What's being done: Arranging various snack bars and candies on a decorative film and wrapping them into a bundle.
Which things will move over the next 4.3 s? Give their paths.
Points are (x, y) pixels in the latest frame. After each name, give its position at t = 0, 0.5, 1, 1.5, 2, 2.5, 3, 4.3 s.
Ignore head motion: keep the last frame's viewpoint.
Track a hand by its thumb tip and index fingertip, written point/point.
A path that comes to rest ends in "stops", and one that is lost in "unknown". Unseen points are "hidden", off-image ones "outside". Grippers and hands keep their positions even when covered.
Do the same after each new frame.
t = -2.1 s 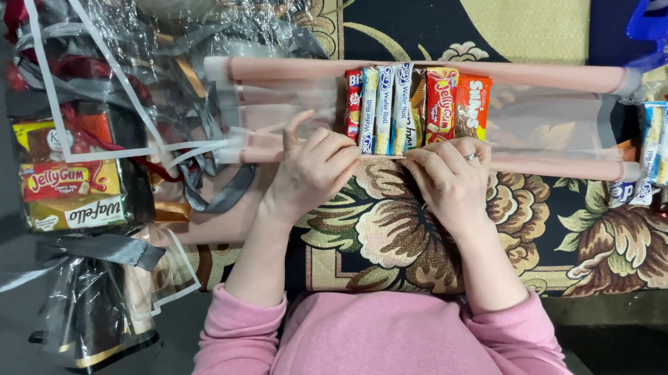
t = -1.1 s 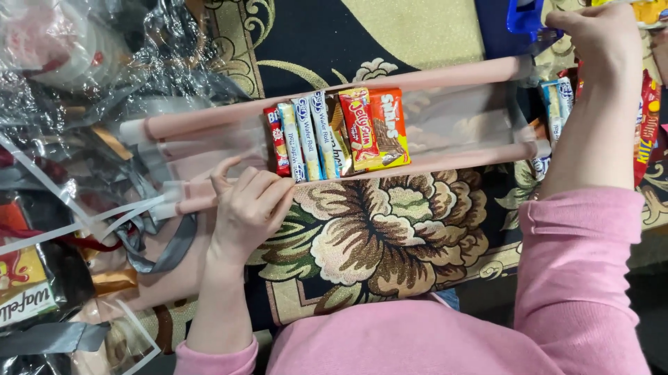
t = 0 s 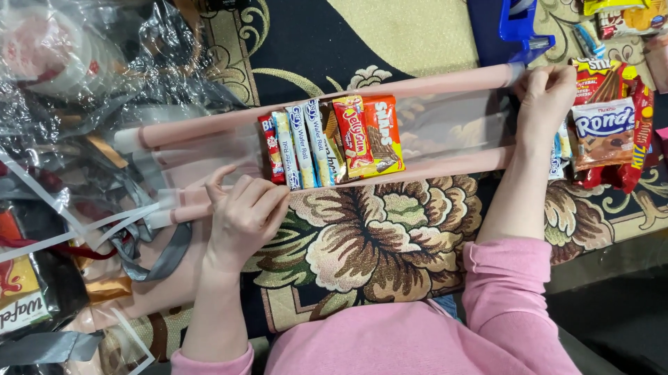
small blue and white wafer packet: (541, 136) (541, 136) (488, 146) (446, 153) (311, 238) (312, 236) (313, 235) (318, 237)
crumpled piece of clear tape: hidden hidden hidden (505, 194) (311, 271) (305, 261) (306, 260) (318, 268)
left hand: (289, 189)/(285, 195) (290, 189)/(286, 195) (288, 188)/(286, 195) (287, 189)/(286, 193) (288, 191)/(285, 193) (285, 189)/(286, 188) (287, 189)/(294, 186) (293, 185)/(296, 186)
right hand: (542, 71)/(542, 74) (544, 77)/(543, 79) (578, 60)/(573, 64) (497, 140)/(503, 153) (316, 221)/(308, 218) (315, 211)/(308, 206) (317, 211)/(308, 206) (320, 236)/(314, 219)

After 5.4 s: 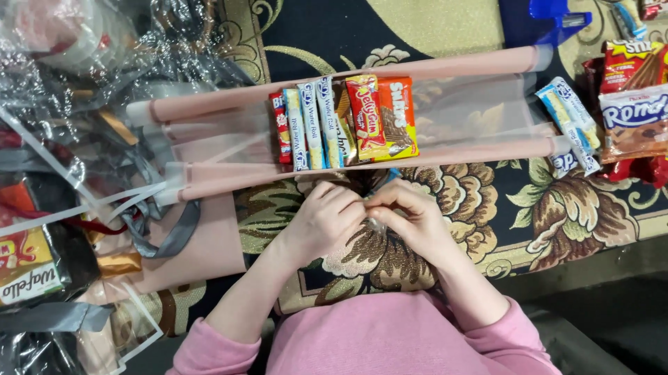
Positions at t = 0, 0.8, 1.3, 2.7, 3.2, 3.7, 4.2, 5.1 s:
small blue and white wafer packet: (387, 179) (494, 158) (581, 128) stops
crumpled piece of clear tape: (372, 222) (340, 238) (366, 233) hidden hidden hidden hidden hidden
left hand: (366, 213)/(366, 212) (353, 213)/(365, 198) (360, 221)/(372, 210) (378, 215)/(388, 212) (381, 215)/(390, 213) (384, 216)/(393, 214) (509, 142)/(512, 132) (580, 31)/(570, 60)
right hand: (373, 209)/(368, 210) (501, 163)/(497, 142) (509, 158)/(517, 133) outside unknown

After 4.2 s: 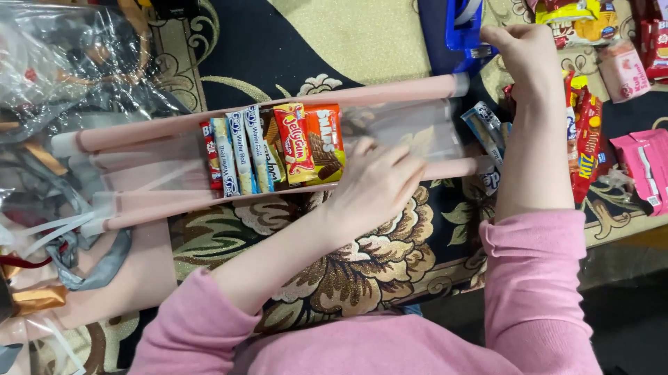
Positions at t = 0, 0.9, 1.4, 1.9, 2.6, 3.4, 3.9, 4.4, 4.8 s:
long strip of clear tape: hidden (500, 120) (485, 119) (482, 119) (490, 121) (280, 150) (267, 176) (273, 176) (274, 178)
left hand: (421, 167)/(423, 157) (484, 65)/(479, 90) (471, 69)/(470, 87) (459, 77)/(469, 83) (488, 69)/(496, 75) (195, 133)/(184, 128) (195, 182)/(192, 178) (208, 183)/(200, 181) (210, 184)/(189, 176)
right hand: (485, 32)/(484, 47) (516, 174)/(518, 185) (495, 173)/(497, 184) (492, 172)/(495, 183) (496, 178)/(497, 185) (350, 162)/(355, 156) (334, 173)/(335, 171) stops

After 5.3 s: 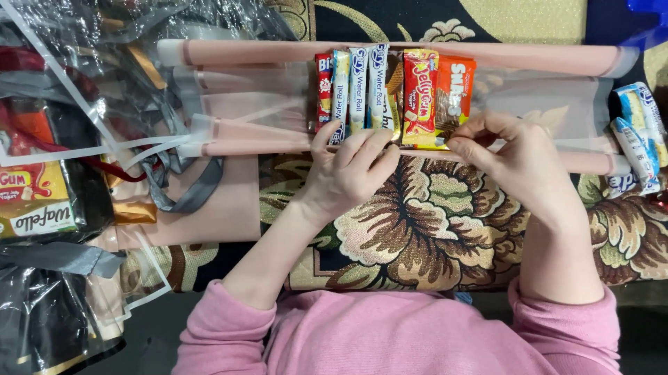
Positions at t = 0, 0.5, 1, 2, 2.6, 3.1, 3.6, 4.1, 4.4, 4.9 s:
left hand: (393, 141)/(393, 149) (401, 141)/(392, 155) (400, 137)/(394, 149) (353, 135)/(341, 140) (329, 40)/(332, 40) (333, 46)/(337, 49) (339, 57)/(336, 51) (337, 59)/(336, 58) (323, 47)/(328, 63) (337, 62)/(331, 72)
right hand: (452, 146)/(458, 141) (445, 145)/(458, 139) (459, 149)/(476, 138) (380, 139)/(393, 125) (333, 102)/(343, 50) (338, 81)/(336, 46) (360, 61)/(358, 34) (357, 70)/(363, 50) (359, 75)/(362, 57) outside

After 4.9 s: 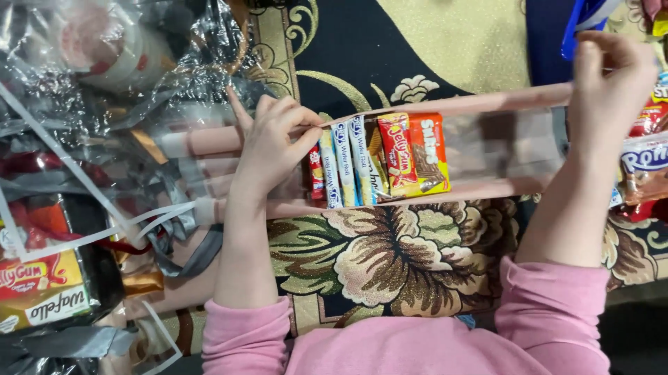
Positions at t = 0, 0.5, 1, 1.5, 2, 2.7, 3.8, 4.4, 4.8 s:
short strip of clear tape: hidden (598, 56) (606, 75) (592, 75) (484, 95) (308, 126) (317, 119) hidden hidden
left hand: (321, 128)/(317, 135) (321, 129)/(317, 138) (323, 129)/(319, 135) (321, 130)/(317, 135) (310, 122)/(315, 130) (319, 137)/(302, 130) (320, 137)/(312, 134) (309, 125)/(311, 127) (308, 123)/(310, 126)
right hand: (584, 47)/(574, 38) (603, 47)/(607, 54) (615, 76)/(613, 85) (599, 77)/(598, 82) (541, 58)/(541, 59) (320, 137)/(323, 134) (323, 113)/(318, 110) (313, 122)/(308, 121) (317, 124)/(316, 123)

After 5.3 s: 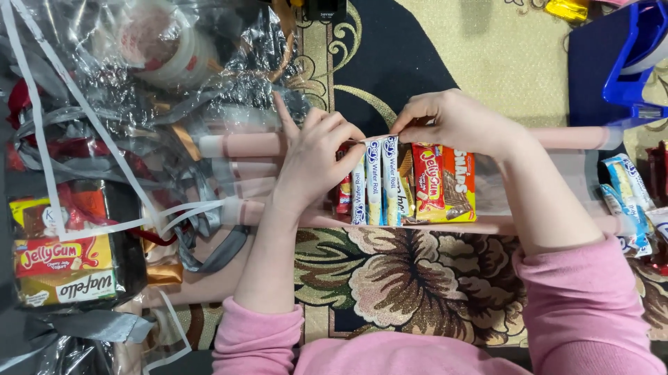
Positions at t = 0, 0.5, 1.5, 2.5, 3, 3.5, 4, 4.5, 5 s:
short strip of clear tape: hidden hidden hidden (665, 111) (640, 119) (663, 126) (405, 139) (397, 139) (395, 141)
left hand: (364, 143)/(362, 143) (396, 158)/(391, 143) (397, 160)/(390, 147) (394, 162)/(386, 144) (394, 163)/(388, 145) (397, 160)/(390, 146) (401, 164)/(389, 142) (397, 165)/(383, 138) (400, 165)/(383, 147)
right hand: (398, 139)/(393, 134) (399, 138)/(398, 131) (655, 79)/(646, 71) outside (642, 122)/(643, 129) (661, 127)/(655, 130) (419, 135)/(405, 134) (411, 139)/(399, 138) (408, 142)/(396, 140)

